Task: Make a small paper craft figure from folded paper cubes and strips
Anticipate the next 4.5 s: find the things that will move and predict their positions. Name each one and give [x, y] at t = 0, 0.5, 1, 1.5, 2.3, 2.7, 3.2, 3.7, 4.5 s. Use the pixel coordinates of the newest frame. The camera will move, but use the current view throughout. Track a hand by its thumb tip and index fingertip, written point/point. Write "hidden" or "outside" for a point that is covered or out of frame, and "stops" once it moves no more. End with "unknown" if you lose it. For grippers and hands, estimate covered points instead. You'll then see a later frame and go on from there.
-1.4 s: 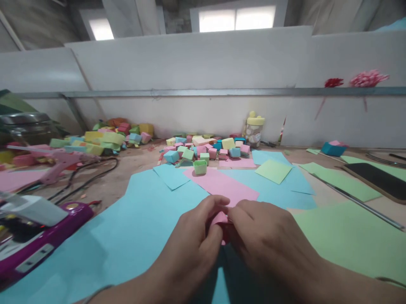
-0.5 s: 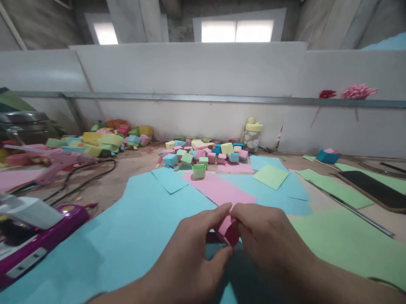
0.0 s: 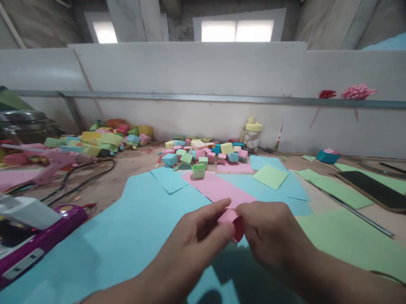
small pink paper box: [232, 225] [234, 230] [231, 226] [231, 229] [216, 212] [221, 224] [218, 225] [218, 221] [225, 201]
left hand: [233, 225]/[236, 204] [239, 222]/[252, 211] [236, 224]/[248, 212] [236, 227]/[244, 235] [211, 199]/[229, 216] [218, 209]/[232, 238] [221, 205]/[231, 235] [213, 196]/[223, 226] [209, 188]/[221, 210]
right hand: [245, 220]/[244, 237] [244, 229]/[248, 237] [244, 222]/[245, 237] [251, 224]/[245, 236] [249, 202]/[223, 202] [225, 223]/[232, 231] [229, 227]/[230, 236] [232, 216]/[226, 226] [239, 202]/[232, 210]

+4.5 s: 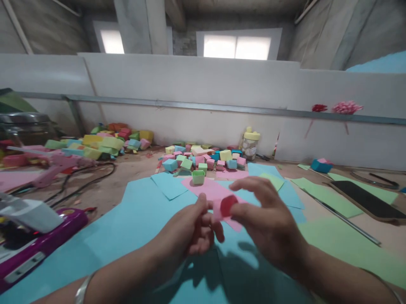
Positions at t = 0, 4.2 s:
small pink paper box: [225, 207] [234, 179]
left hand: [210, 194]/[220, 216] [216, 243]/[225, 224]
right hand: [238, 208]/[231, 216] [310, 224]/[293, 208]

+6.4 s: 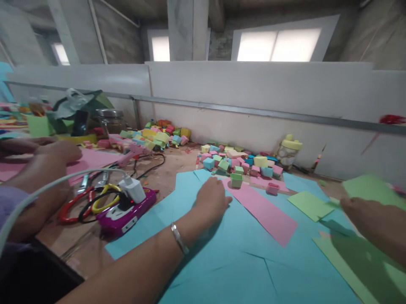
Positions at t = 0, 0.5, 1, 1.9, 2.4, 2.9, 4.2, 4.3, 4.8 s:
small blue folding paper: [204, 176] [217, 186] [322, 170] [316, 235] [286, 213] [265, 197] [253, 185] [254, 185] [262, 207]
slim metal craft knife: hidden hidden hidden outside outside [399, 239] [295, 212] [296, 218] [300, 241]
creased green paper strip: hidden [376, 211] outside outside outside [363, 211] [337, 203] stops
left hand: [230, 197]/[228, 189] [223, 184]/[219, 177] [289, 139]/[337, 143] [290, 223]/[284, 217] unknown

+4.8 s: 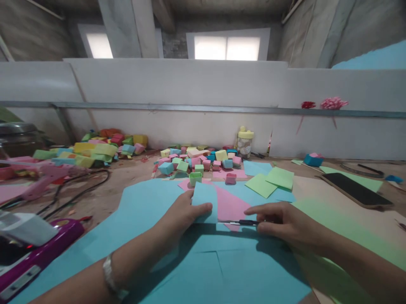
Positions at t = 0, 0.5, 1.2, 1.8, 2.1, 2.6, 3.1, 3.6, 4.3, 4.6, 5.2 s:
small blue folding paper: [205, 201] [207, 227] [206, 231] [207, 233] [208, 232] [208, 233] [213, 215] [223, 190] [236, 220] [239, 216] [234, 226]
slim metal craft knife: [244, 223] [245, 228] [236, 242] [217, 243] [214, 244] [232, 227] [292, 189] [311, 199] stops
left hand: [217, 202]/[209, 195] [212, 222]/[225, 211] [211, 222]/[223, 211] [212, 224]/[224, 212] [213, 223]/[225, 213] [212, 222]/[223, 210] [218, 243]/[217, 220] [204, 179]/[207, 202] [222, 213]/[225, 203] [218, 213]/[220, 209] [225, 228]/[225, 232]
right hand: [258, 227]/[246, 219] [258, 228]/[247, 229] [256, 245]/[242, 248] [230, 243]/[232, 249] [227, 242]/[243, 250] [261, 226]/[244, 222] [284, 190]/[282, 196] [266, 203]/[258, 180] [259, 212]/[259, 223] [268, 210]/[259, 214] [270, 211]/[252, 196]

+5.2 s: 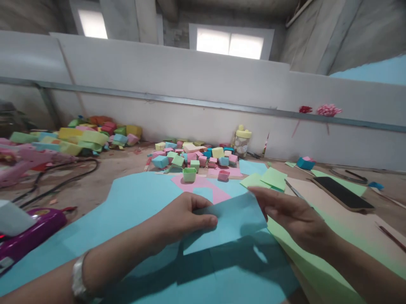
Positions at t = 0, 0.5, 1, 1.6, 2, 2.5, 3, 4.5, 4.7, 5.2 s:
small blue folding paper: [228, 221] [231, 218] [230, 213] [236, 209] [235, 212] [234, 220] [232, 234] [231, 238] [227, 237] [239, 238]
left hand: [219, 223]/[219, 227] [222, 220]/[221, 230] [229, 222]/[229, 233] [222, 215]/[222, 229] [220, 214]/[217, 226] [219, 219]/[214, 231] [213, 229]/[215, 236] [220, 244]/[221, 250] [220, 243]/[216, 253] [216, 243]/[216, 247]
right hand: [265, 208]/[249, 193] [257, 215]/[255, 224] [255, 199]/[260, 216] [255, 199]/[261, 202] [254, 205]/[252, 204] [253, 216]/[249, 220] [255, 228]/[254, 237] [253, 233]/[243, 243] [245, 251]/[229, 255] [276, 232]/[263, 255]

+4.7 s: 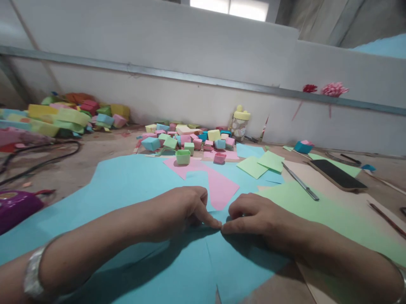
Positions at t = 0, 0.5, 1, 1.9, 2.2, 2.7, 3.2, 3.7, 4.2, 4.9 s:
small blue folding paper: [221, 219] [234, 219] [229, 219] [218, 221] [224, 209] [229, 189] [225, 214] [222, 200] [221, 205] [218, 253]
left hand: [213, 225]/[210, 234] [209, 225]/[210, 228] [201, 222]/[223, 231] [199, 230]/[206, 203] [196, 217]/[197, 212] [206, 175]/[208, 181] [213, 214]/[220, 212] [197, 203]/[217, 198] [210, 209]/[210, 215] [214, 264]/[211, 261]
right hand: [240, 232]/[223, 235] [271, 213]/[258, 235] [255, 222]/[240, 231] [252, 218]/[236, 224] [249, 209]/[245, 211] [253, 199]/[255, 208] [253, 199]/[239, 189] [249, 200]/[241, 188] [247, 210]/[234, 207] [251, 237]/[238, 247]

